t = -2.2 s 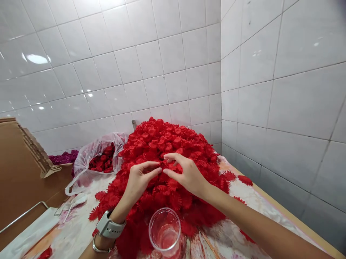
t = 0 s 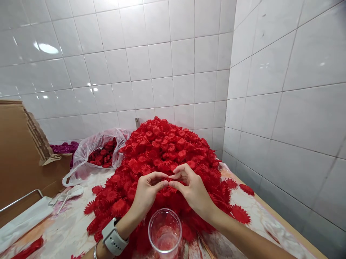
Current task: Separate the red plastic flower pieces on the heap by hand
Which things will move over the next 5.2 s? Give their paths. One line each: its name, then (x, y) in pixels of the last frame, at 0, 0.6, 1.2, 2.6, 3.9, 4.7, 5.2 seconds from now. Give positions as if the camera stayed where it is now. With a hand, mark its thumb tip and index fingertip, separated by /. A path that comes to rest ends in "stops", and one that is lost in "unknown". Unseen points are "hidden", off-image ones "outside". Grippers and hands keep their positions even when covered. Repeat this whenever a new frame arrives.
stack of red plastic flower pieces: (169, 180) (169, 177) (172, 179) (136, 165) (148, 202) (164, 190) (169, 221)
left hand: (170, 182)/(169, 178) (167, 178)/(167, 170) (171, 183)/(174, 176) (132, 161)/(133, 164) (145, 201)/(149, 199) (162, 188)/(169, 182) (164, 236)/(174, 215)
right hand: (170, 181)/(175, 176) (171, 186)/(172, 163) (169, 190)/(167, 170) (155, 220)/(158, 227) (156, 195)/(150, 191) (174, 189)/(166, 187) (185, 217)/(176, 220)

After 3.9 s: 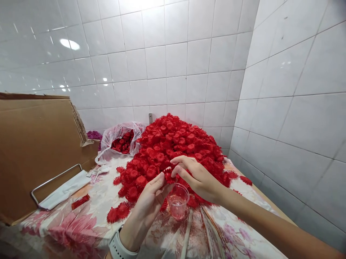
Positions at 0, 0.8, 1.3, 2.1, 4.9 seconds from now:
stack of red plastic flower pieces: (168, 173) (179, 168) (183, 185) (177, 153) (175, 159)
left hand: (165, 174)/(168, 173) (177, 166)/(182, 163) (180, 193)/(186, 182) (176, 150)/(174, 150) (173, 155)/(174, 158)
right hand: (175, 167)/(170, 166) (187, 167)/(180, 166) (194, 183)/(187, 185) (181, 159)/(183, 148) unknown

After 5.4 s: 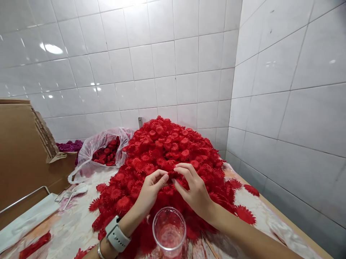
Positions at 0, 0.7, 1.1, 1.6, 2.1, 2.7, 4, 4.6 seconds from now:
left hand: (169, 174)/(170, 177) (176, 184)/(173, 180) (175, 184)/(173, 181) (176, 186)/(174, 183) (172, 178)/(168, 180) (169, 176)/(166, 176) (169, 177)/(166, 182) (177, 186)/(177, 182)
right hand: (177, 178)/(172, 174) (179, 178)/(174, 181) (178, 178)/(174, 181) (180, 178)/(174, 185) (180, 172)/(178, 176) (188, 164)/(188, 164) (192, 162)/(191, 163) (179, 180)/(177, 180)

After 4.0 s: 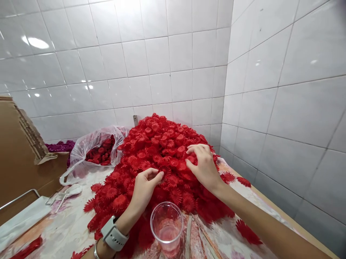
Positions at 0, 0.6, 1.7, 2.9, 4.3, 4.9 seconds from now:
stack of red plastic flower pieces: (162, 174) (171, 175) (170, 176) (160, 177) (172, 175) (161, 170)
left hand: (165, 174)/(162, 178) (173, 182)/(173, 177) (171, 177)/(168, 181) (160, 178)/(163, 168) (172, 180)/(174, 179) (163, 172)/(164, 174)
right hand: (188, 157)/(187, 158) (175, 176)/(173, 175) (175, 175)/(179, 176) (177, 169)/(181, 161) (171, 177)/(175, 170) (184, 163)/(184, 154)

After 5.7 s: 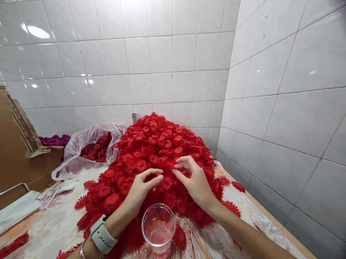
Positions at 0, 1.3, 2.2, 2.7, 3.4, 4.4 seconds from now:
left hand: (162, 178)/(163, 173) (167, 182)/(165, 182) (164, 178)/(161, 179) (164, 177)/(168, 179) (167, 182)/(168, 182) (164, 177)/(161, 177)
right hand: (174, 170)/(176, 163) (171, 181)/(172, 176) (181, 166)/(181, 164) (172, 178)/(169, 176) (172, 179)/(176, 179) (175, 171)/(181, 173)

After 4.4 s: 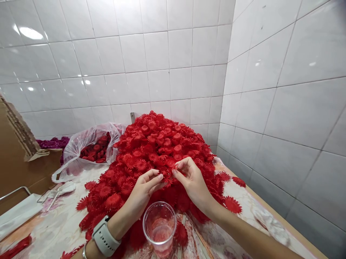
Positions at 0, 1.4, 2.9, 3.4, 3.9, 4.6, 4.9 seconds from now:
left hand: (164, 176)/(161, 175) (168, 179)/(168, 178) (160, 172)/(159, 176) (169, 180)/(169, 179) (165, 176)/(167, 179) (165, 177)/(165, 178) (167, 179)/(167, 176)
right hand: (175, 169)/(181, 170) (172, 178)/(173, 178) (182, 160)/(184, 157) (170, 177)/(168, 179) (171, 177)/(173, 175) (172, 173)/(175, 168) (172, 171)/(179, 168)

